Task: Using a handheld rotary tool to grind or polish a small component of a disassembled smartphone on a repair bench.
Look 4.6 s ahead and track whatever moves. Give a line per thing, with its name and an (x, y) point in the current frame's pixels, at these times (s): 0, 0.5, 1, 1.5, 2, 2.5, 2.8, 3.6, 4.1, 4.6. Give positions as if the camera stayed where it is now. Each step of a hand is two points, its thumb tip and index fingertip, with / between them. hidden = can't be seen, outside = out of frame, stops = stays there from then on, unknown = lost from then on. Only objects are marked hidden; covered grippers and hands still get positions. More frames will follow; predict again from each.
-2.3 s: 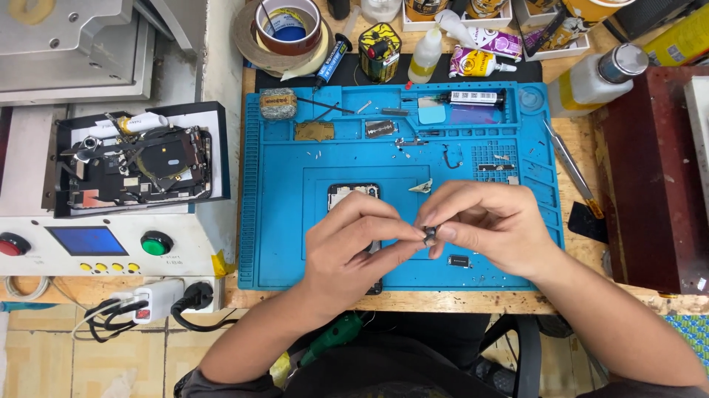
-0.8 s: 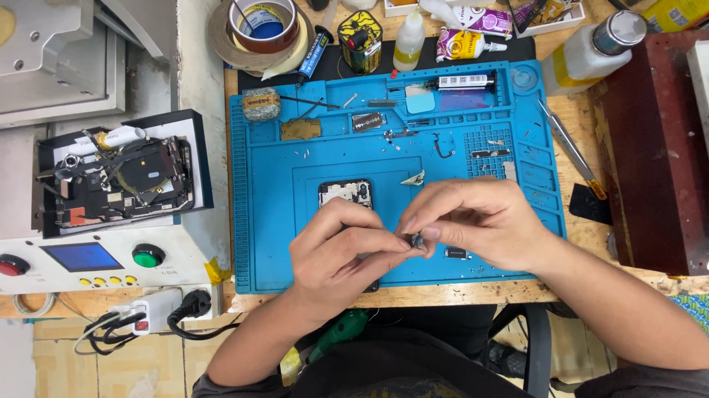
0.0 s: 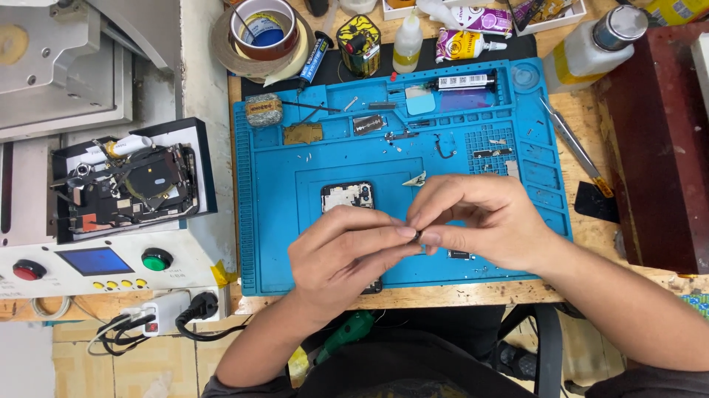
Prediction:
small dark phone component: (418, 235) (415, 235) (413, 232) (415, 227) (417, 230) (418, 229) (418, 232) (408, 226) (409, 232) (404, 230)
left hand: (414, 239)/(414, 231) (409, 241)/(412, 235) (396, 223)/(407, 216) (397, 225)/(401, 218) (399, 228)/(400, 221) (385, 221)/(398, 214) (402, 233)/(406, 223) (406, 231)/(400, 202) (405, 232)/(403, 214) (402, 228)/(404, 219)
right hand: (420, 236)/(412, 227) (422, 236)/(416, 226) (421, 232)/(414, 220) (426, 225)/(417, 216) (426, 225)/(417, 219) (426, 222)/(418, 218) (426, 222)/(418, 218) (421, 221)/(408, 216) (429, 227)/(409, 226) (420, 230)/(404, 217)

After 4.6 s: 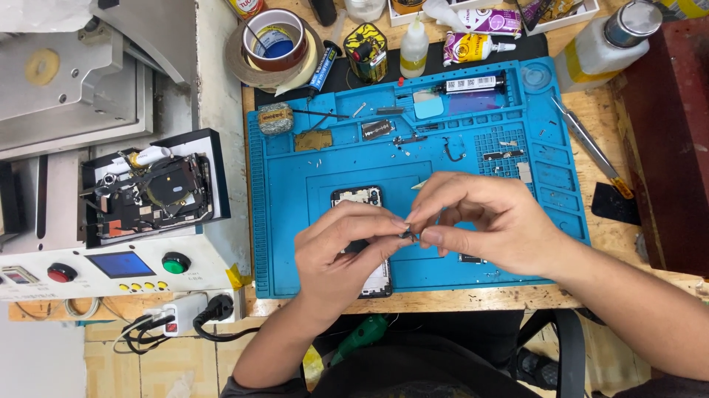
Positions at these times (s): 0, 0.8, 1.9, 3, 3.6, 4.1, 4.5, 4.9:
small dark phone component: (408, 233) (400, 225) (415, 246) (414, 249) (419, 243) (405, 230) (385, 236) (327, 308)
left hand: (406, 232)/(406, 222) (407, 230)/(404, 212) (411, 254)/(402, 238) (424, 268)/(405, 234) (424, 257)/(411, 227) (413, 241)/(399, 219) (393, 245)/(382, 227) (337, 317)/(322, 304)
right hand: (424, 234)/(407, 220) (433, 209)/(415, 192) (427, 247)/(417, 235) (428, 243)/(416, 234) (431, 236)/(423, 232) (450, 163)/(437, 167) (468, 145)/(455, 140) (410, 205)/(402, 205)

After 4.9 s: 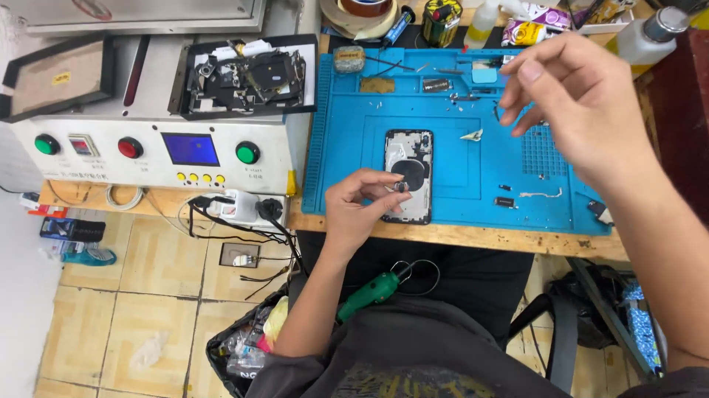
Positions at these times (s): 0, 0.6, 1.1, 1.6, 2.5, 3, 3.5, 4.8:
small dark phone component: (400, 187) (400, 199) (416, 204) stops
left hand: (406, 198)/(398, 181) (405, 208)/(397, 191) (418, 211)/(413, 193) stops
right hand: (521, 65)/(507, 74) (428, 205)/(426, 188) (433, 209)/(433, 190) (433, 210)/(429, 202) (428, 208)/(427, 193) (426, 209)/(426, 194) (428, 207)/(427, 196) (436, 203)/(430, 189)

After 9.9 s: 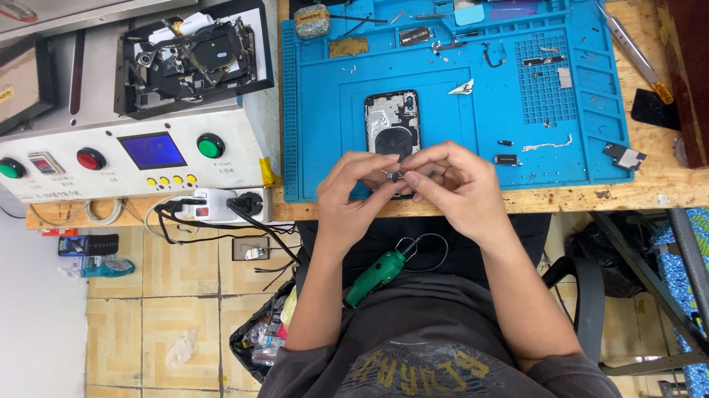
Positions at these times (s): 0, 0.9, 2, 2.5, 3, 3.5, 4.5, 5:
left hand: (404, 181)/(396, 158) (404, 182)/(390, 156) (408, 185)/(392, 154) (408, 185)/(395, 156) (408, 184)/(398, 159) (405, 183)/(397, 159) (399, 179)/(400, 170) (388, 178)/(390, 168)
right hand: (409, 178)/(408, 166) (420, 169)/(411, 155) (414, 175)/(408, 156) (415, 178)/(409, 158) (406, 186)/(405, 157) (409, 177)/(403, 157) (413, 166)/(417, 153) (413, 168)/(412, 156)

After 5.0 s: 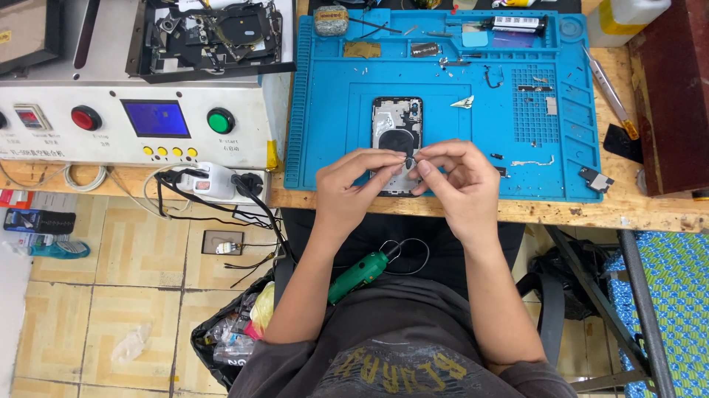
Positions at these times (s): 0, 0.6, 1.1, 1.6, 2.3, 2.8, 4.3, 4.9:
small dark phone component: (410, 164) (410, 163) (416, 166) (418, 170) (378, 159) (348, 155) (365, 177) (360, 165)
green handheld rotary tool: (358, 276) (358, 276) (358, 276) (358, 276) (358, 276) (343, 285) (443, 267) (411, 227)
left hand: (399, 167)/(404, 157) (403, 168)/(401, 150) (414, 174)/(414, 164) (415, 179)/(420, 164) (372, 165)/(375, 145) (342, 163)/(343, 145) (361, 184)/(366, 167) (355, 172)/(358, 157)
right hand: (422, 162)/(422, 151) (422, 163)/(425, 151) (425, 163)/(426, 151) (426, 163)/(425, 151) (398, 282)/(386, 276) (352, 285)/(340, 268) (434, 294)/(428, 226) (384, 226)/(389, 176)

